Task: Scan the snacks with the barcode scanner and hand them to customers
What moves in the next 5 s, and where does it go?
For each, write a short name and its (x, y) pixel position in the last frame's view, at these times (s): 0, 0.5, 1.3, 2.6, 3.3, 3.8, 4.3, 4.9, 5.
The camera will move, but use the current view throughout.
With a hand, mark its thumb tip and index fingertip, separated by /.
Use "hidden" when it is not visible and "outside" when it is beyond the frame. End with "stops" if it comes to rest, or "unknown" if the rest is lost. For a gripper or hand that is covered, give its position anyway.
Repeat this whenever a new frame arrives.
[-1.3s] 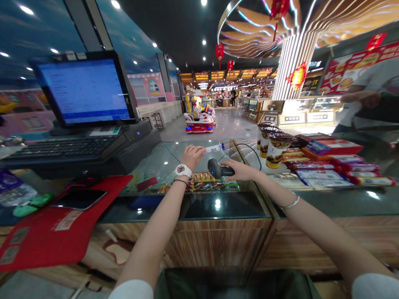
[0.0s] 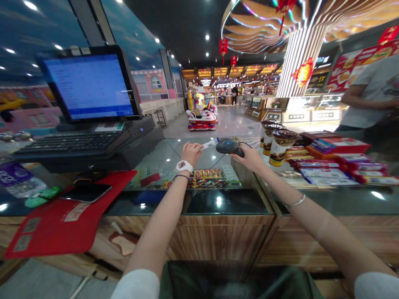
white and blue candy stick pack: (208, 145) (208, 145) (211, 144) (256, 162) (318, 168) (321, 168) (322, 169) (317, 167) (317, 167)
black handheld barcode scanner: (229, 147) (229, 148) (221, 157) (221, 163) stops
left hand: (200, 152)/(204, 147) (199, 152)/(203, 148) (200, 150)/(205, 146) (252, 166)/(254, 166) (306, 176)/(312, 169) (313, 176)/(319, 173) (317, 179)/(321, 175) (310, 177)/(317, 170) (305, 175)/(312, 167)
right hand: (229, 155)/(235, 153) (229, 155)/(235, 153) (225, 166)/(221, 158) (260, 166)/(257, 163) (330, 172)/(324, 167) (333, 173)/(327, 169) (335, 176)/(329, 170) (331, 174)/(327, 167) (331, 174)/(326, 166)

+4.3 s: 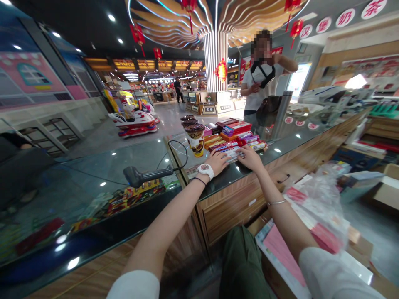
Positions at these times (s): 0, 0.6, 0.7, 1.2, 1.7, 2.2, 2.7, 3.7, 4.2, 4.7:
left hand: (228, 163)/(231, 159) (224, 163)/(227, 156) (220, 163)/(223, 155) (181, 168)/(184, 158) (136, 166)/(140, 159) (123, 180)/(127, 175) (124, 182)/(128, 178) (124, 183)/(128, 179) (130, 166)/(134, 156) (191, 159)/(190, 141)
right hand: (239, 156)/(235, 153) (236, 156)/(233, 151) (235, 156)/(233, 150) (213, 159)/(208, 152) (137, 161)/(129, 156) (127, 171)/(131, 173) (125, 176)/(131, 177) (127, 179)/(132, 178) (159, 147)/(160, 129) unknown

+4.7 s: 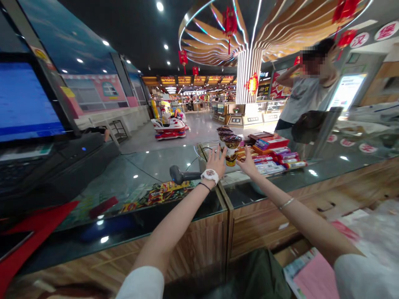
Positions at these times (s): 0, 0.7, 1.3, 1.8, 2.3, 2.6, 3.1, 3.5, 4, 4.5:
white and yellow snack cup with brown lid: (232, 150) (232, 150) (228, 153) (213, 144) (187, 151) (184, 155) (187, 155) (190, 153) (193, 156) (193, 157)
left hand: (225, 165)/(225, 148) (229, 168)/(226, 152) (231, 162)/(223, 155) (216, 157)/(207, 146) (185, 161)/(178, 145) (179, 163)/(178, 149) (176, 162)/(176, 148) (176, 162)/(175, 150) (182, 164)/(179, 151) (177, 165)/(181, 153)

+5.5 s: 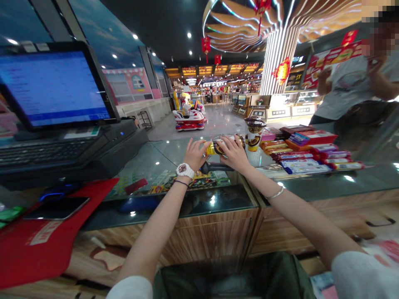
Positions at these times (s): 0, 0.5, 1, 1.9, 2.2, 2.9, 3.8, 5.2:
black handheld barcode scanner: (212, 167) (212, 167) (212, 167) (212, 167) (212, 167) (206, 166) (210, 152) (210, 154)
white and yellow snack cup with brown lid: (225, 145) (226, 145) (225, 145) (222, 146) (220, 145) (203, 143) (199, 141) (197, 142)
left hand: (208, 154)/(211, 142) (212, 155)/(211, 142) (210, 155)/(212, 143) (209, 155)/(209, 144) (206, 153)/(206, 144) (192, 155)/(191, 146) (189, 154)/(186, 145) (188, 155)/(185, 146)
right hand: (222, 154)/(216, 142) (225, 153)/(216, 141) (223, 154)/(215, 141) (221, 154)/(215, 141) (219, 153)/(213, 140) (215, 177)/(210, 162) (215, 161)/(217, 157) (216, 164)/(213, 154)

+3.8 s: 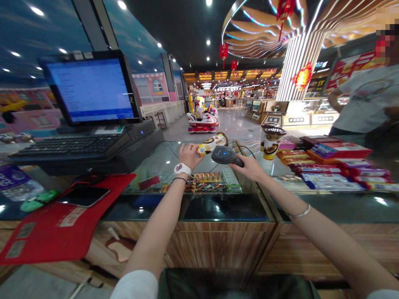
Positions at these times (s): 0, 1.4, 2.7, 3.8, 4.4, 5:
black handheld barcode scanner: (227, 156) (225, 158) (230, 171) stops
white and yellow snack cup with brown lid: (213, 144) (211, 145) (233, 142) (183, 155) (166, 169) (163, 160)
left hand: (203, 156)/(200, 147) (201, 156)/(199, 147) (223, 156)/(214, 153) (181, 169)/(177, 165) (161, 188)/(163, 179) (164, 187)/(166, 175)
right hand: (229, 165)/(231, 161) (230, 168)/(227, 158) (238, 151)/(239, 146) (182, 163)/(191, 159) (175, 186)/(172, 180) (171, 188)/(166, 174)

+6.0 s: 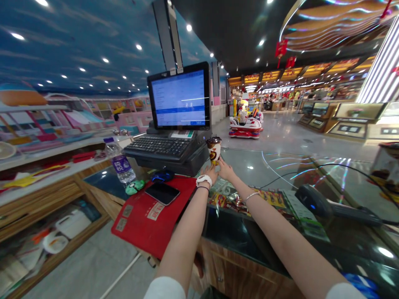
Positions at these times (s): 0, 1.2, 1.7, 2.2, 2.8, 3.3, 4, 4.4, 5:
white and yellow snack cup with brown lid: (388, 166) (388, 166) (388, 166) (388, 166) (388, 166) (394, 163) (394, 162) outside outside
left hand: (218, 172)/(216, 165) (225, 174)/(225, 163) (282, 203)/(279, 183) (385, 236)/(378, 210) outside (392, 188)/(388, 177) (389, 184)/(386, 181) outside outside
right hand: (219, 173)/(214, 162) (233, 178)/(228, 161) (288, 210)/(276, 183) outside/(392, 203) outside outside/(395, 183) outside/(394, 188) outside outside

